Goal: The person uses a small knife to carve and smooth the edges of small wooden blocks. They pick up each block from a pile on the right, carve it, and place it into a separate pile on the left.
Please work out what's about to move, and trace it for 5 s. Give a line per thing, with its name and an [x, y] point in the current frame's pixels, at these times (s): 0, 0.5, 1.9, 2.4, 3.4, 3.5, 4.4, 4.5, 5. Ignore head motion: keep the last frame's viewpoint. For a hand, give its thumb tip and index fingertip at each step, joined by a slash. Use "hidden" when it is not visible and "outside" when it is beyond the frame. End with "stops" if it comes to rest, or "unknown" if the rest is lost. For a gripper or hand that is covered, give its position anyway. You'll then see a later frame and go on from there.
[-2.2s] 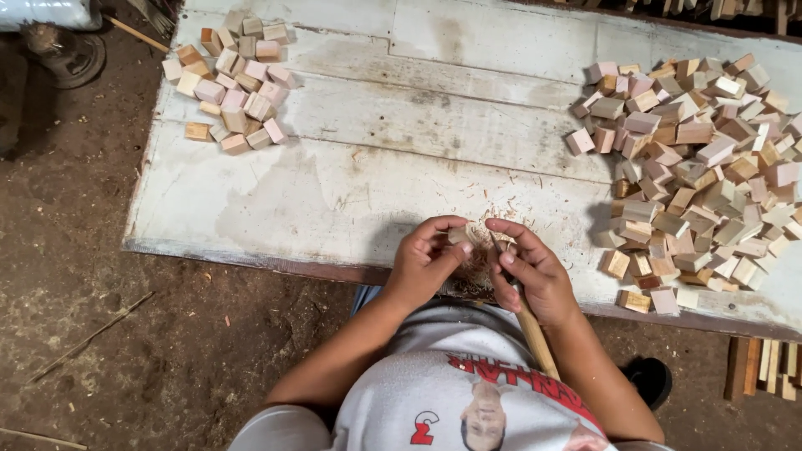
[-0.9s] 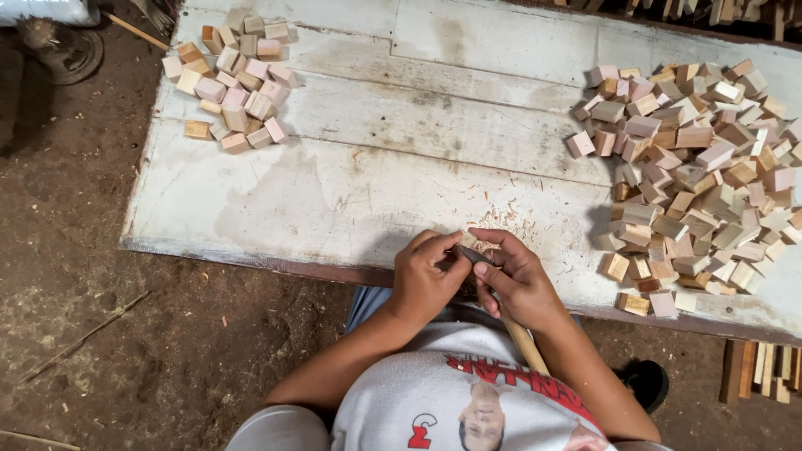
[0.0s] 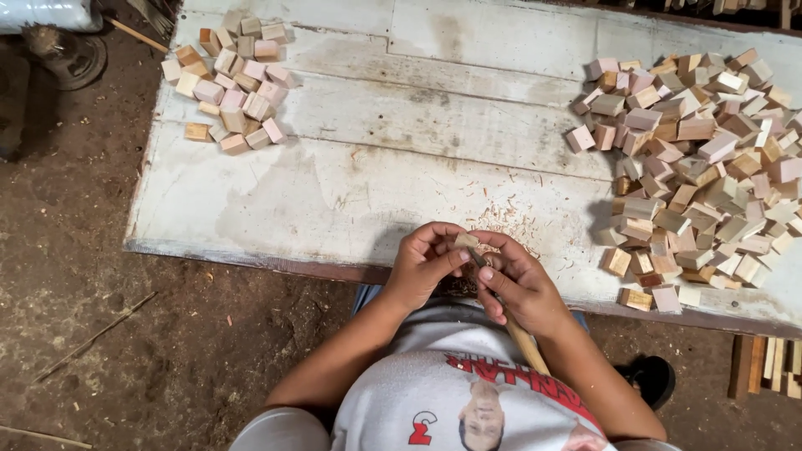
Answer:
left hand: [466, 252]/[462, 233] [468, 251]/[463, 234] [471, 257]/[465, 230] [474, 261]/[470, 235] [454, 239]/[471, 224] [469, 250]/[471, 227] [474, 261]/[469, 241] [473, 266]/[471, 245] [451, 246]/[447, 223]
right hand: [484, 272]/[472, 235] [489, 267]/[475, 238] [485, 271]/[474, 229] [495, 261]/[482, 233] [498, 260]/[484, 221] [493, 263]/[480, 225] [494, 250]/[482, 232] [504, 252]/[489, 231] [476, 243]/[464, 217]

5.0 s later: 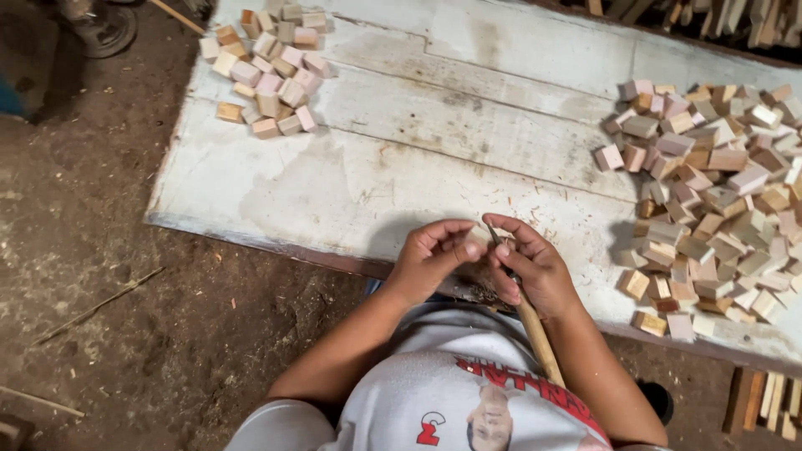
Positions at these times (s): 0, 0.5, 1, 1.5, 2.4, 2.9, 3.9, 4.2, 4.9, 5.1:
carving knife with long wooden handle: [529, 318] [415, 201] [452, 219] [633, 361] [571, 339] [548, 341] [547, 340] [559, 343] [547, 343] [548, 343]
grey-tan wooden block: [477, 237] [294, 104] [283, 75] stops
pale pink wooden block: [608, 158] [608, 158] [608, 158] [608, 158] [508, 239] [514, 249] [508, 252] [506, 256] stops
left hand: [477, 249]/[473, 225] [300, 115]/[288, 107] [338, 139]/[327, 126] [593, 209]/[597, 186] [515, 249]/[509, 228] [509, 261]/[506, 245] [508, 262]/[499, 253] stops
right hand: [501, 248]/[490, 221] [327, 102]/[326, 87] [381, 130]/[378, 110] [659, 275]/[650, 250] [558, 268]/[546, 238] [524, 277]/[523, 241] [523, 275]/[516, 245] [536, 268]/[524, 245] [523, 283]/[513, 252] [523, 280]/[511, 255]

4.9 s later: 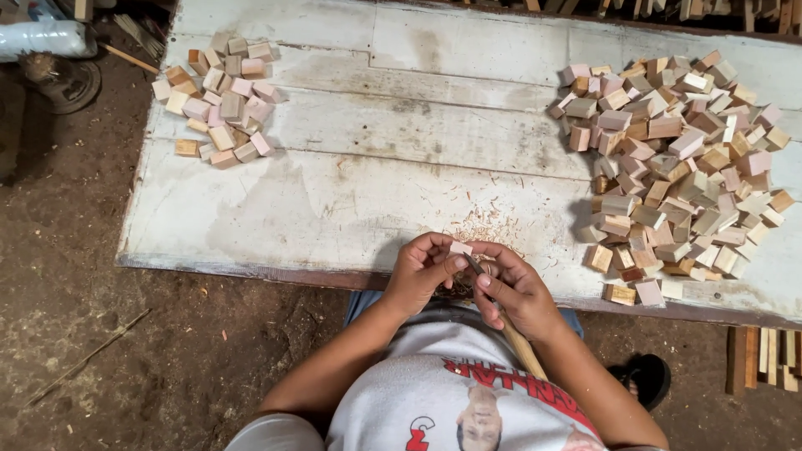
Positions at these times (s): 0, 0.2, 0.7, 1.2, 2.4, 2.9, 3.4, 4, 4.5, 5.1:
carving knife with long wooden handle: [513, 333] [513, 333] [519, 327] [520, 330] [520, 333] [525, 328] [549, 325] [514, 329] stops
pale pink wooden block: [460, 251] [459, 254] [465, 257] [462, 243] [467, 244] [469, 256] [446, 240] [455, 254] [458, 257] [463, 252]
left hand: [464, 257]/[457, 248] [465, 262]/[456, 250] [466, 266]/[465, 252] [463, 255]/[464, 235] [466, 258]/[461, 236] [471, 270]/[469, 244] [434, 235]/[447, 214] [463, 269]/[457, 247] [469, 264]/[461, 246] [471, 267]/[464, 245]
right hand: [482, 278]/[470, 249] [484, 275]/[470, 252] [493, 263]/[480, 241] [494, 271]/[481, 232] [487, 274]/[475, 231] [497, 260]/[484, 238] [529, 252]/[522, 225] [483, 272]/[470, 248] stops

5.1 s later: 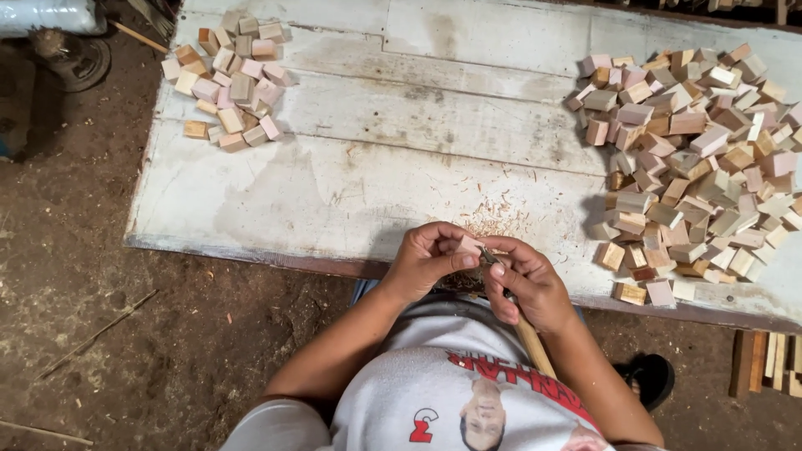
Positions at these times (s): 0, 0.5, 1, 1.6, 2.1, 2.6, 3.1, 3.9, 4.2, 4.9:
left hand: [478, 262]/[472, 239] [479, 275]/[478, 247] [468, 257]/[461, 231] [465, 264]/[464, 237] [459, 237]/[464, 226] [475, 260]/[467, 234] [470, 257]/[471, 234] [466, 253]/[464, 233] [472, 254]/[471, 239] [463, 256]/[465, 237]
right hand: [496, 265]/[481, 241] [516, 251]/[505, 224] [488, 261]/[476, 239] [485, 263]/[474, 238] [492, 258]/[479, 226] [497, 258]/[484, 226] [485, 268]/[479, 234] [483, 265]/[474, 229] [487, 259]/[476, 233] [482, 273]/[472, 237]

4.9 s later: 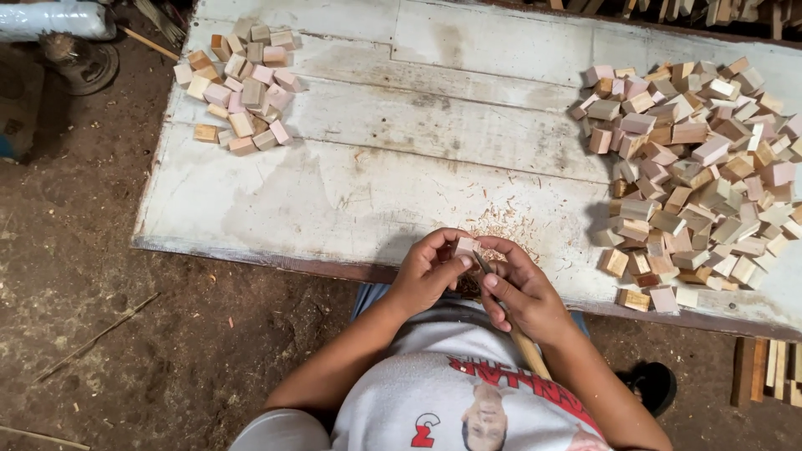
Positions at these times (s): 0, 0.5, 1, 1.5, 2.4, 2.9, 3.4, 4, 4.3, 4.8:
left hand: [468, 259]/[471, 240] [470, 264]/[469, 244] [473, 267]/[465, 245] [467, 242]/[472, 224] [479, 267]/[475, 245] [474, 260]/[471, 237] [473, 259]/[470, 235] [466, 244]/[473, 227] [474, 255]/[468, 234] [473, 252]/[473, 233]
right hand: [488, 277]/[478, 240] [491, 277]/[478, 248] [491, 273]/[479, 247] [493, 267]/[481, 236] [498, 262]/[484, 239] [494, 269]/[482, 238] [496, 264]/[485, 233] [496, 267]/[484, 231] [492, 270]/[479, 234] [504, 264]/[488, 230]

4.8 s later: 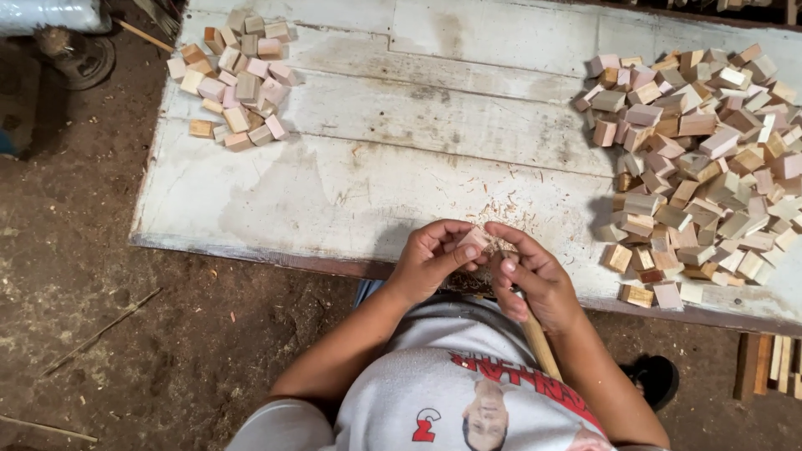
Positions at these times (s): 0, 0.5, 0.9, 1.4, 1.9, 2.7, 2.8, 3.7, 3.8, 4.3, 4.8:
carving knife with long wooden handle: [531, 326] [524, 327] [528, 326] [518, 325] [530, 327] [404, 197] [390, 181] [590, 346] [622, 357] [613, 356] [544, 343]
pale pink wooden block: [472, 243] [468, 251] [476, 251] [472, 244] [474, 249] [250, 136] [254, 118] [269, 104] stops
grey-green wooden block: [640, 204] [640, 204] [640, 204] [640, 204] [640, 204] [640, 204] [640, 204] [640, 204] [640, 204] [560, 203] [499, 245]
left hand: [474, 249]/[474, 229] [478, 263]/[474, 240] [472, 254]/[468, 242] [475, 256]/[467, 237] [475, 256]/[467, 246] [269, 135]/[251, 131] [254, 116]/[241, 114] [534, 181]/[541, 161] [607, 203]/[619, 177] [570, 212]/[571, 186] [495, 261]/[503, 229]
right hand: [505, 261]/[489, 226] [494, 269]/[481, 236] [499, 264]/[487, 224] [488, 266]/[476, 229] [501, 257]/[488, 232] [314, 107]/[318, 86] [300, 90]/[308, 73] [591, 256]/[579, 228] [642, 284]/[626, 253] [617, 283]/[608, 254] [513, 276]/[510, 240]

